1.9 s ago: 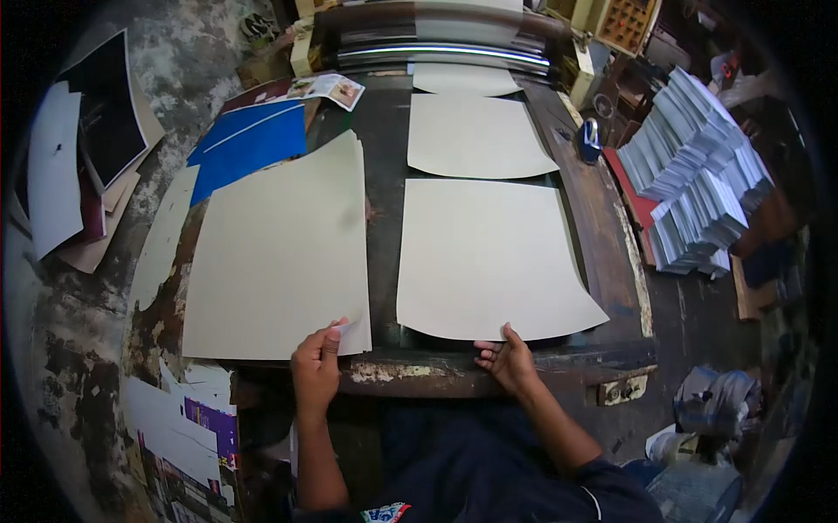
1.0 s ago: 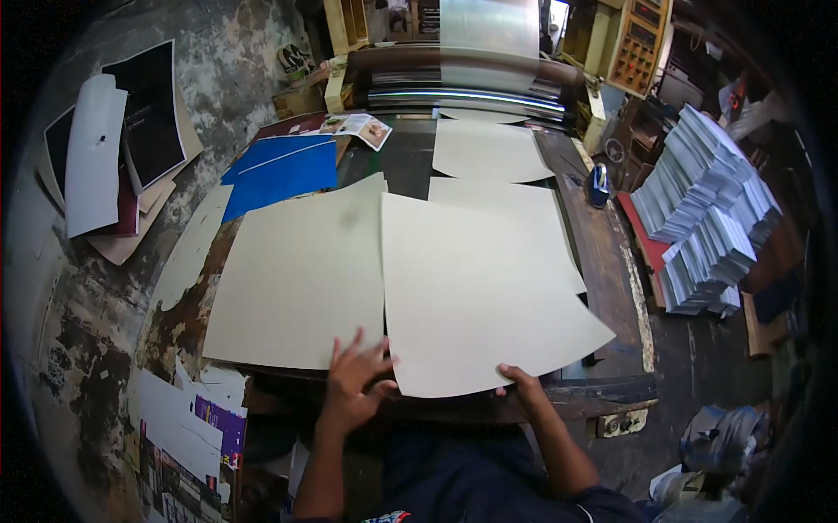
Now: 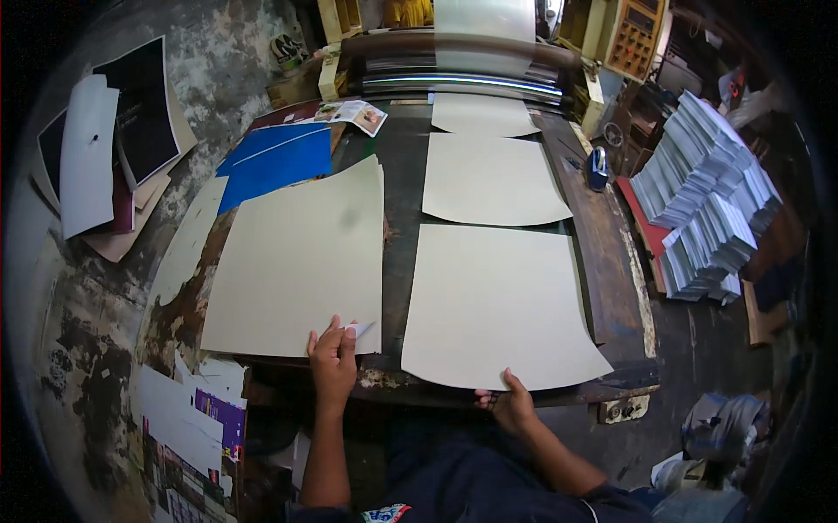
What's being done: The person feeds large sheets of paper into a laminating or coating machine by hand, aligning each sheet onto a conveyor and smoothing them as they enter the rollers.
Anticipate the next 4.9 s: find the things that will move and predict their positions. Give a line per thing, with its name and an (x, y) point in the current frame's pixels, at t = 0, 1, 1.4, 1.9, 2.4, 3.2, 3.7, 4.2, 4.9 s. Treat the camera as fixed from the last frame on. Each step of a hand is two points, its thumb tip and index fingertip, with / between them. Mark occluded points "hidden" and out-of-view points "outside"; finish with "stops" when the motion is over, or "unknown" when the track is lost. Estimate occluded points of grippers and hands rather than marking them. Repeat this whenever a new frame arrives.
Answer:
cream paper sheet: (498, 307) (492, 213) stops
cream paper sheet: (299, 268) (500, 331) (498, 338) (502, 329) (502, 280) (542, 135) stops
cream paper sheet: hidden (302, 265) (304, 268) (308, 270) (319, 261) (313, 268) (355, 245) (491, 314) (503, 258)
left hand: (351, 330)/(353, 330) (377, 353)/(362, 331) (352, 324)/(350, 322) (354, 344)/(347, 337) (356, 363)/(353, 353) (328, 349)/(331, 360) (337, 348)/(352, 353) (370, 372)/(358, 341) (360, 353)/(357, 344)
right hand: (508, 369)/(485, 377) (509, 396)/(497, 405) (508, 409)/(494, 417) (509, 395)/(488, 402) (510, 350)/(491, 353) (682, 390)/(648, 296) (468, 327)/(447, 320) (483, 384)/(466, 392) (503, 316)/(479, 320)

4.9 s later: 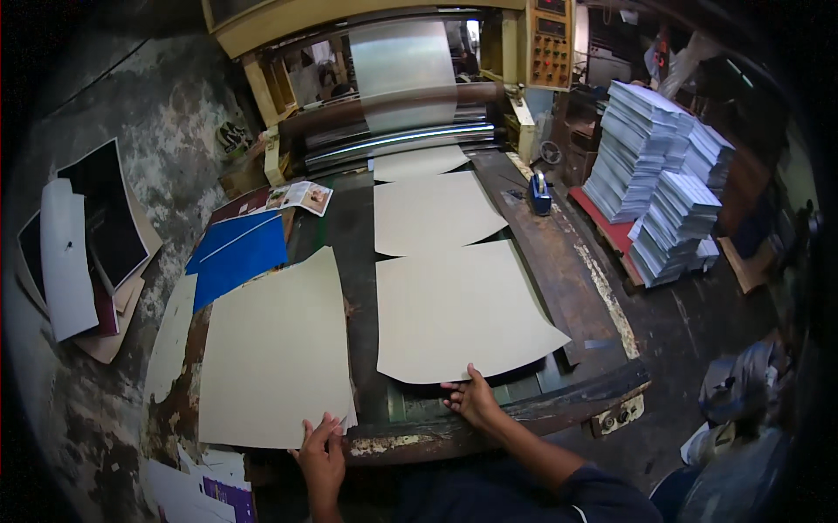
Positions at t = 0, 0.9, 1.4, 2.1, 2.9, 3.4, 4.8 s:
cream paper sheet: (458, 311) (431, 197) stops
cream paper sheet: (278, 356) (477, 364) (487, 379) (464, 315) (414, 162) stops
cream paper sheet: hidden (288, 355) (294, 354) (314, 337) (471, 389) (469, 379) (453, 290)
cream paper sheet: hidden hidden hidden hidden (281, 362) (281, 360) (296, 348)
left hand: (340, 430)/(336, 423) (355, 453)/(330, 418) (326, 432)/(319, 415) (256, 416)/(269, 405) (351, 445)/(331, 417) (334, 430)/(330, 420) (321, 430)/(324, 424)
right hand: (471, 365)/(450, 374) (478, 426)/(468, 437) (475, 449)/(456, 460) (467, 382)/(462, 377) (487, 444)/(477, 452) (499, 440)/(481, 450) (458, 268)/(474, 257)

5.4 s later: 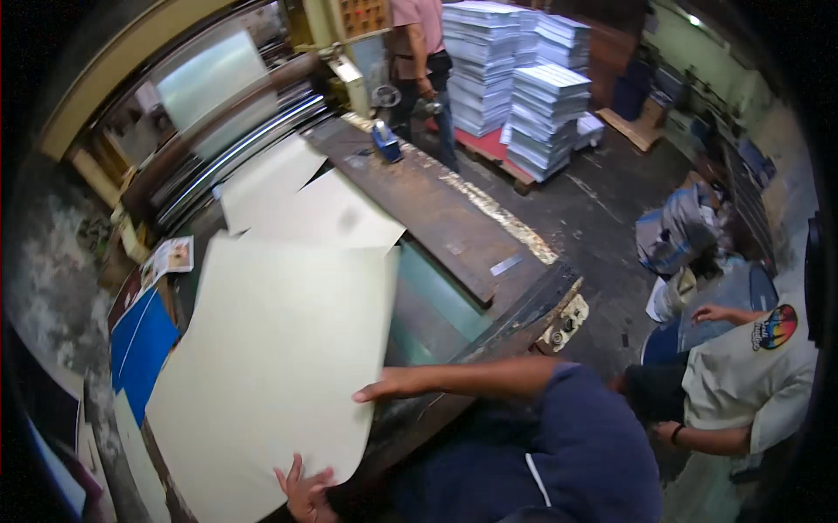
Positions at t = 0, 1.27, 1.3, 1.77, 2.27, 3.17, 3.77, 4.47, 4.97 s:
cream paper sheet: (285, 360) (292, 332) (292, 329) (210, 298) stops
cream paper sheet: hidden (182, 464) (181, 464) (177, 457) (316, 408) (321, 345) (212, 321) stops
cream paper sheet: hidden hidden hidden hidden hidden hidden hidden outside (372, 487)
cream paper sheet: hidden hidden hidden hidden (202, 443) (209, 444) (255, 404) (384, 401) (361, 380)
left hand: (320, 487)/(326, 476) (283, 478)/(282, 467) (279, 476)/(282, 466) (268, 491)/(285, 480) (311, 480)/(288, 466) (305, 481)/(290, 471) (307, 500)/(317, 490) (348, 493)/(365, 489) (293, 461)/(320, 459)
right hand: (355, 398)/(352, 408) (368, 334)/(357, 351) (367, 331)/(355, 349) (361, 337)/(352, 345) (406, 399)/(403, 406) (389, 354)/(381, 369) (355, 360)/(339, 372) (468, 423)/(455, 420) (449, 427)/(443, 441)

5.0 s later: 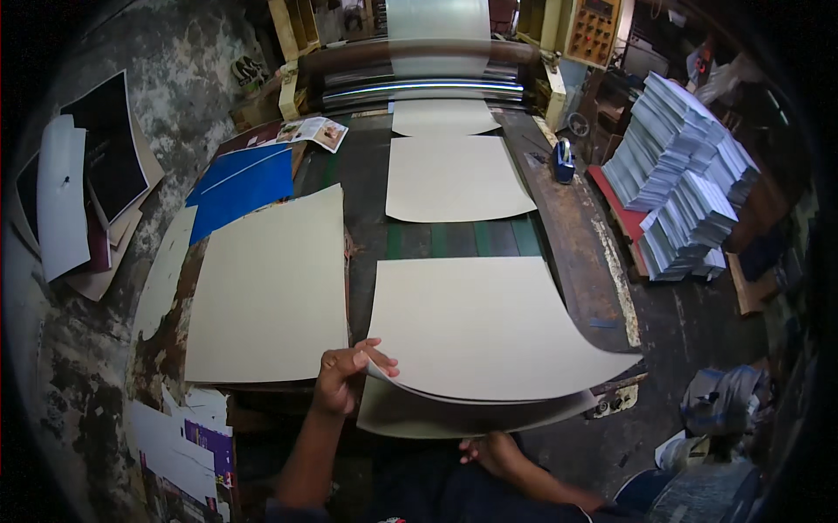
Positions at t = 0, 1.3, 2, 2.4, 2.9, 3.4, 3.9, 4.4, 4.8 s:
cream paper sheet: (458, 416) (478, 140) (478, 140) (478, 140) (460, 146) (466, 92) stops
cream paper sheet: hidden hidden (472, 260) (481, 182) (481, 161) (473, 148) (465, 138) stops
cream paper sheet: (478, 327) (482, 231) (463, 217) (480, 306) (479, 252) (471, 247) (466, 209) (468, 211) (483, 267)
left hand: (361, 358)/(385, 372) (359, 235)/(377, 244) (385, 219)/(397, 226) (399, 275)/(410, 273) (402, 153)/(391, 167) (431, 169)/(420, 157) (437, 269)/(460, 244) (429, 280)/(461, 258) (437, 366)/(476, 347)
right hand: (480, 419)/(462, 428) (477, 296)/(468, 291) (462, 297)/(454, 298) (469, 330)/(451, 337) (477, 319)/(462, 325) (458, 297)/(443, 300) (452, 253)/(439, 252) (448, 283)/(442, 276) (457, 364)/(440, 375)

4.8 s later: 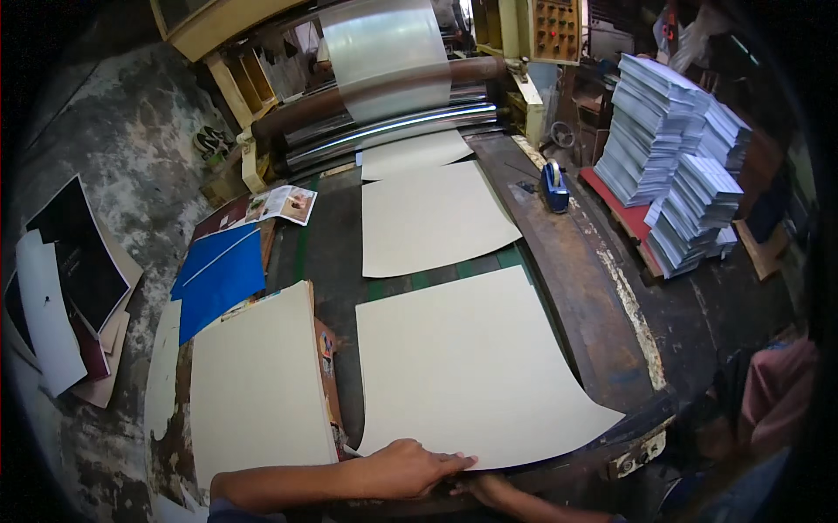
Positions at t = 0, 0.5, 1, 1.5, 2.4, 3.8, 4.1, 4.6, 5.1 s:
cream paper sheet: hidden (440, 280) (462, 238) (366, 189) (366, 189) (366, 189) (366, 189) (366, 189) hidden
cream paper sheet: (471, 373) (478, 395) (487, 329) (474, 440) (453, 335) (400, 262) stops
cream paper sheet: (259, 390) (259, 390) (259, 390) (259, 390) (248, 422) (363, 474) (347, 342) stops
cream paper sheet: hidden hidden hidden hidden hidden (239, 424) (228, 415) (249, 393) (233, 413)
left hand: (434, 480)/(474, 455) (427, 478)/(474, 448) (439, 403)/(471, 382) (433, 511)/(455, 488) (285, 472)/(303, 471) (334, 488)/(316, 470) (285, 488)/(287, 468) (287, 476)/(296, 467) (312, 482)/(306, 472)
right hand: (464, 453)/(449, 462) (476, 389)/(456, 394) (470, 359)/(454, 357) (480, 489)/(467, 491) (488, 386)/(466, 395) (486, 473)/(467, 484) (479, 471)/(466, 475) (266, 300)/(270, 297) (319, 321)/(328, 296)

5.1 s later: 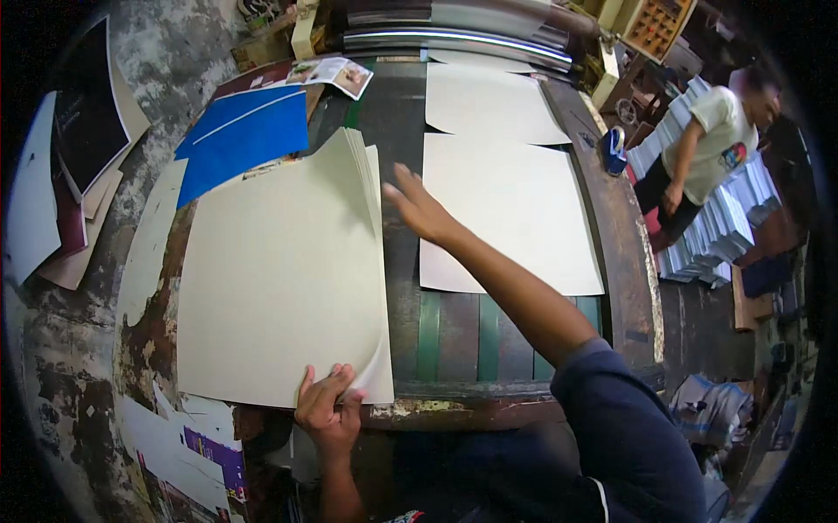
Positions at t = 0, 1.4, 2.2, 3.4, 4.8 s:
cream paper sheet: (281, 281) (526, 277) (555, 222) stops
cream paper sheet: hidden (288, 294) (369, 277) (527, 298) (542, 195)
cream paper sheet: hidden hidden hidden (303, 287) (518, 350)
left hand: (358, 384)/(346, 371) (357, 376)/(353, 362) (382, 412)/(389, 401) (390, 387)/(380, 372) (398, 402)/(369, 348)
right hand: (392, 190)/(400, 168) (505, 340)/(485, 346) (519, 305)/(484, 300) (525, 361)/(498, 366) (505, 428)/(485, 428)

